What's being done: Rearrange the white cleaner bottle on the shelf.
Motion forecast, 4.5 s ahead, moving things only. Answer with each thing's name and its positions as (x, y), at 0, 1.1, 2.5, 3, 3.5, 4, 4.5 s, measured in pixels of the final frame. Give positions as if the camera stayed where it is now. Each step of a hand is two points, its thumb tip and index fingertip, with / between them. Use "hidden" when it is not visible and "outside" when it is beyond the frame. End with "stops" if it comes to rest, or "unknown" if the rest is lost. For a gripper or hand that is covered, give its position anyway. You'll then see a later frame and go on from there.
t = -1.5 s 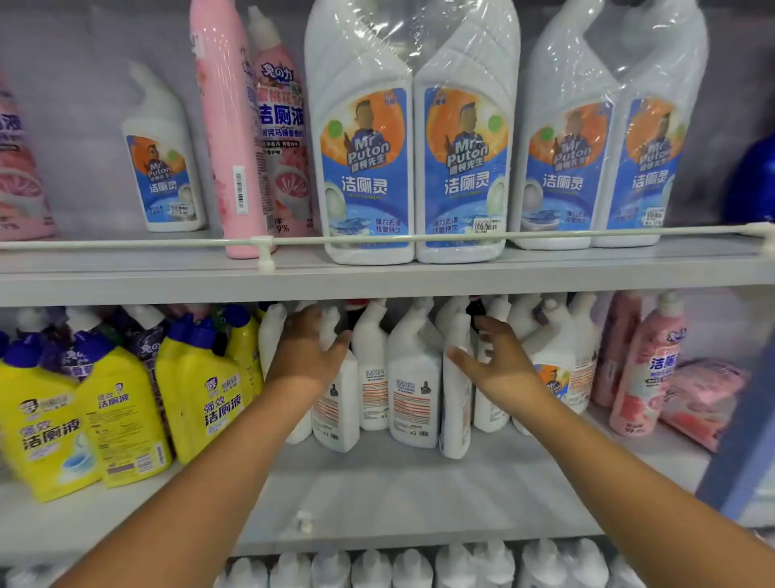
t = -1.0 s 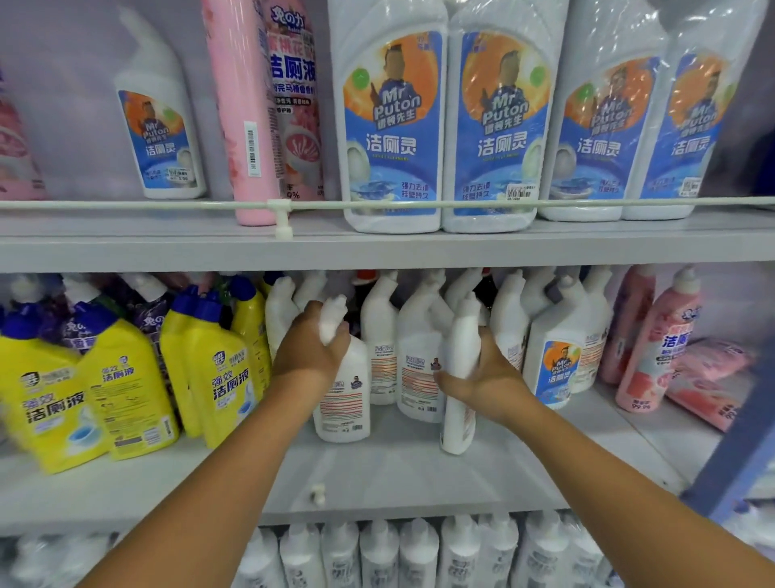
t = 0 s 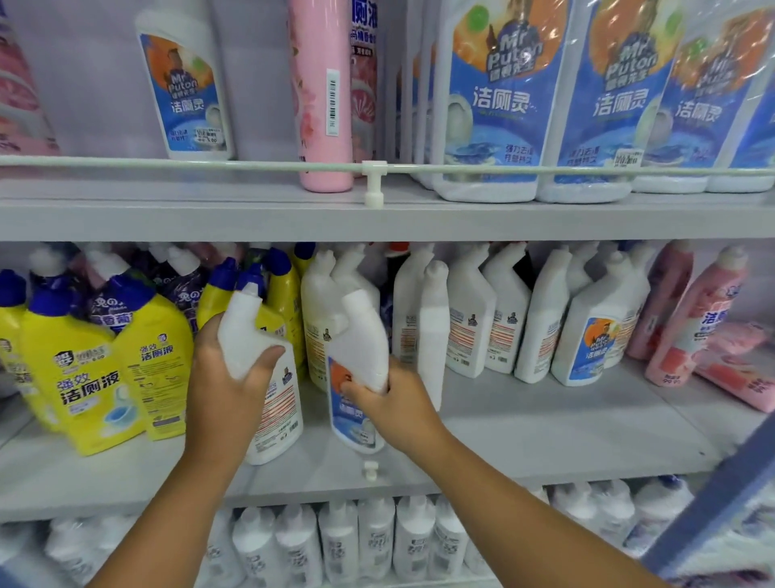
white angled-neck cleaner bottle: (263, 382) (247, 368) stops
white angled-neck cleaner bottle: (358, 376) (389, 371) (290, 380) (292, 378) (287, 386) stops
white angled-neck cleaner bottle: (432, 333) (440, 344) (357, 348) stops
white angled-neck cleaner bottle: (469, 315) (469, 315) (434, 358) (384, 378) (374, 370) stops
white angled-neck cleaner bottle: (506, 312) (506, 312) (506, 312) (506, 312) (502, 309) (489, 301) (578, 336)
blue spray bottle with red trigger: (391, 291) (391, 291) (391, 291) (391, 291) (391, 291) (391, 287) (454, 329)
left hand: (281, 343)/(238, 316) (434, 376)/(392, 357) (324, 391)/(286, 387) (324, 393)/(285, 379) (478, 292)/(468, 292) (419, 254)/(400, 264) (476, 294)/(459, 291)
right hand: (341, 386)/(354, 367) (457, 343)/(466, 327) (436, 345)/(439, 310) (421, 355)/(425, 315) (477, 286)/(516, 257) (482, 316)/(495, 294) (563, 329)/(570, 313)

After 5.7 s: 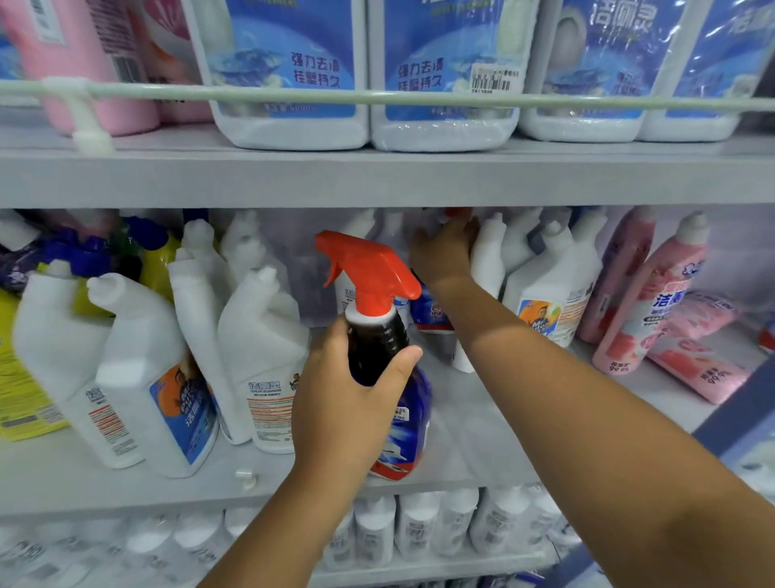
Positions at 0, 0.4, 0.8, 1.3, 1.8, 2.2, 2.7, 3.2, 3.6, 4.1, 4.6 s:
blue spray bottle with red trigger: (385, 382) (377, 390) (363, 392) (366, 389) (391, 411) (434, 480) outside outside outside outside outside
blue spray bottle with red trigger: (438, 285) (428, 288) (408, 303) (466, 362) (525, 366) (632, 450) outside outside outside outside outside
left hand: (415, 346)/(375, 318) (403, 356)/(365, 331) (390, 361)/(351, 344) (403, 363)/(353, 359) (415, 410)/(401, 379) (459, 449)/(445, 432) outside outside outside outside outside
right hand: (430, 235)/(447, 217) (426, 228)/(423, 220) (402, 261)/(415, 249) (451, 313)/(476, 289) (502, 334)/(518, 314) (597, 399)/(615, 373) outside outside outside outside outside

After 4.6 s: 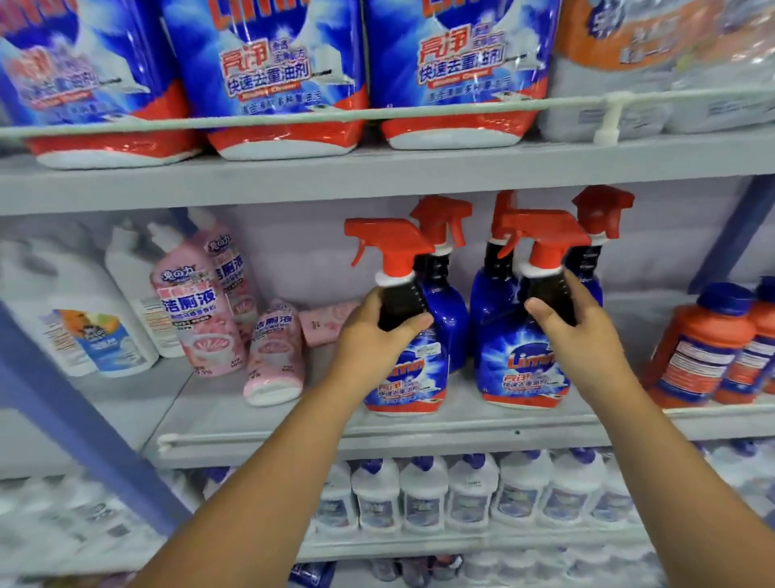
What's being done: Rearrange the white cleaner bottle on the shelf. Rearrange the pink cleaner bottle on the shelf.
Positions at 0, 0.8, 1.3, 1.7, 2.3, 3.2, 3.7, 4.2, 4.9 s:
blue spray bottle with red trigger: (530, 330) (463, 334) stops
pink cleaner bottle: (275, 354) (278, 350) (270, 359) (268, 357) (264, 355) (128, 392) outside outside outside
pink cleaner bottle: (329, 323) (342, 314) (331, 311) (320, 309) (303, 305) (289, 352) outside outside outside
left hand: (423, 314)/(407, 295) (292, 340)/(270, 355) (278, 350)/(265, 366) (273, 349)/(264, 368) (275, 347)/(265, 364) (177, 455)/(131, 403) outside outside outside
right hand: (529, 299)/(547, 264) (305, 317)/(312, 321) unknown

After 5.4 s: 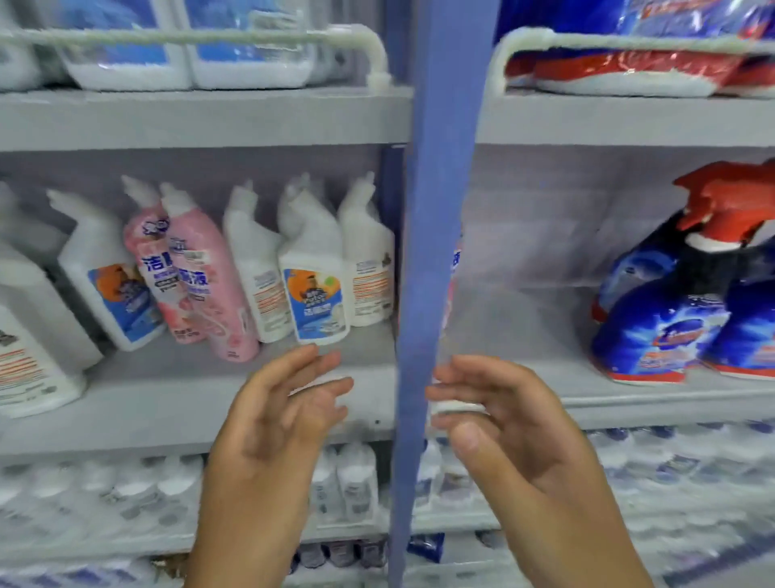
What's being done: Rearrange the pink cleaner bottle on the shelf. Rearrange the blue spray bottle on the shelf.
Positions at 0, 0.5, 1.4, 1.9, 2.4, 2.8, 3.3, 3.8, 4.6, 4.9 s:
pink cleaner bottle: (453, 273) (453, 273) (558, 366) (522, 442) (182, 454) (17, 341) (47, 295) (80, 285) (132, 350) hidden
pink cleaner bottle: (427, 222) (427, 222) (428, 221) (473, 270) (441, 480) (152, 362) (140, 312) (147, 287) (222, 330) hidden
left hand: (336, 397)/(319, 351) (513, 310)/(482, 289) (581, 401)/(536, 358) (564, 462)/(461, 408) (232, 463)/(159, 429) (98, 351)/(36, 339) (125, 310)/(84, 300) (137, 315)/(97, 289) (450, 479)/(430, 425) (675, 447)/(664, 403)
right hand: (447, 433)/(451, 368) (548, 276)/(547, 263) (428, 258)/(430, 240) (454, 288)/(475, 249) outside/(394, 432) (123, 415)/(185, 335) (122, 337)/(200, 289) (141, 318)/(221, 271) (521, 489)/(538, 425) outside

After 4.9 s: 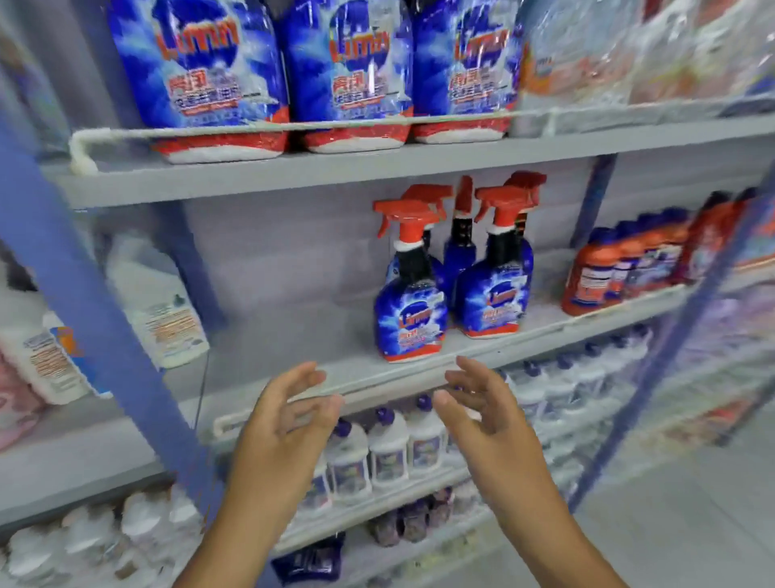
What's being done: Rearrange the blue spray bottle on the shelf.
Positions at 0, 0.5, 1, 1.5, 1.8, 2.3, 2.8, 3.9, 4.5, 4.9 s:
blue spray bottle with red trigger: (411, 301) (411, 301) (407, 299) (330, 323) (285, 337) (258, 341) (243, 352) stops
blue spray bottle with red trigger: (496, 279) (496, 279) (492, 274) (439, 294) (372, 306) (344, 314) stops
blue spray bottle with red trigger: (459, 252) (459, 252) (459, 252) (459, 252) (459, 252) (459, 252) (459, 252) (483, 285) (489, 283) (490, 284)
blue spray bottle with red trigger: (521, 242) (521, 242) (521, 242) (521, 242) (521, 242) (521, 242) (521, 242) (542, 269) (546, 268) (552, 268)
left hand: (335, 402)/(324, 371) (406, 299)/(388, 279) (415, 274)/(403, 262) (338, 295)/(334, 284) (285, 305)/(284, 294) (264, 305)/(256, 291) (436, 263)/(425, 258) (485, 263)/(481, 245) stops
right hand: (438, 399)/(450, 362) (507, 307)/(516, 292) (492, 253)/(495, 234) (439, 270)/(436, 248) (365, 283)/(366, 262) (337, 293)/(337, 268) (503, 235)/(502, 232) (534, 237)/(529, 228) (540, 245)/(539, 231) (545, 242)/(546, 230)

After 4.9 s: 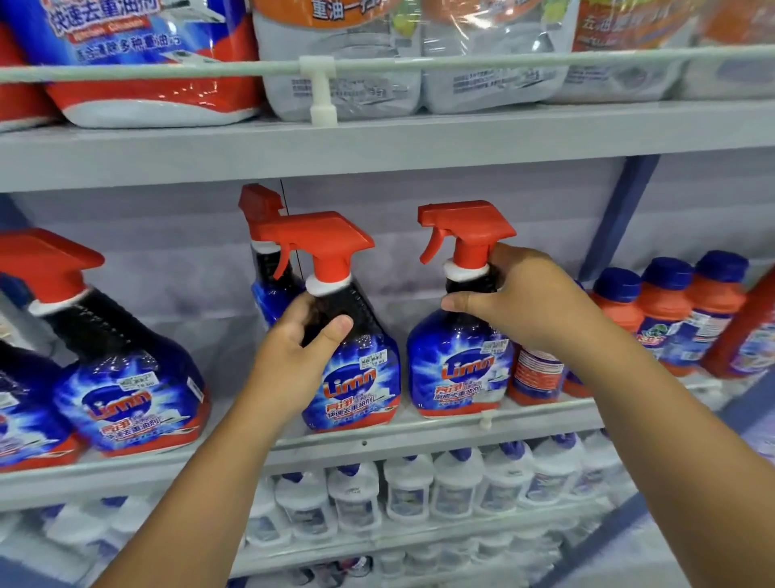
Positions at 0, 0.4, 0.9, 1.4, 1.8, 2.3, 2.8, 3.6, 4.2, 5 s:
blue spray bottle with red trigger: (119, 376) (119, 376) (119, 376) (119, 376) (126, 367) (116, 366) (113, 368) (105, 367) stops
blue spray bottle with red trigger: (274, 279) (274, 279) (274, 279) (274, 279) (250, 318) (237, 348) (213, 354) (188, 366) (241, 360) (240, 357)
left hand: (345, 316)/(342, 290) (352, 319)/(354, 296) (305, 348)/(303, 311) (90, 332)/(41, 312) (106, 334)/(92, 304) (102, 333)/(93, 309) (108, 334)/(92, 316) (173, 374)/(153, 318) (259, 358)/(236, 322) (261, 356)/(241, 315)
right hand: (445, 297)/(461, 274) (449, 301)/(466, 272) (480, 303)/(487, 279) (234, 298)/(263, 255) (209, 280)/(236, 245) (213, 278)/(271, 266) (194, 322)/(221, 290) (345, 302)/(357, 288) (327, 325)/(354, 283) (327, 330)/(354, 290)

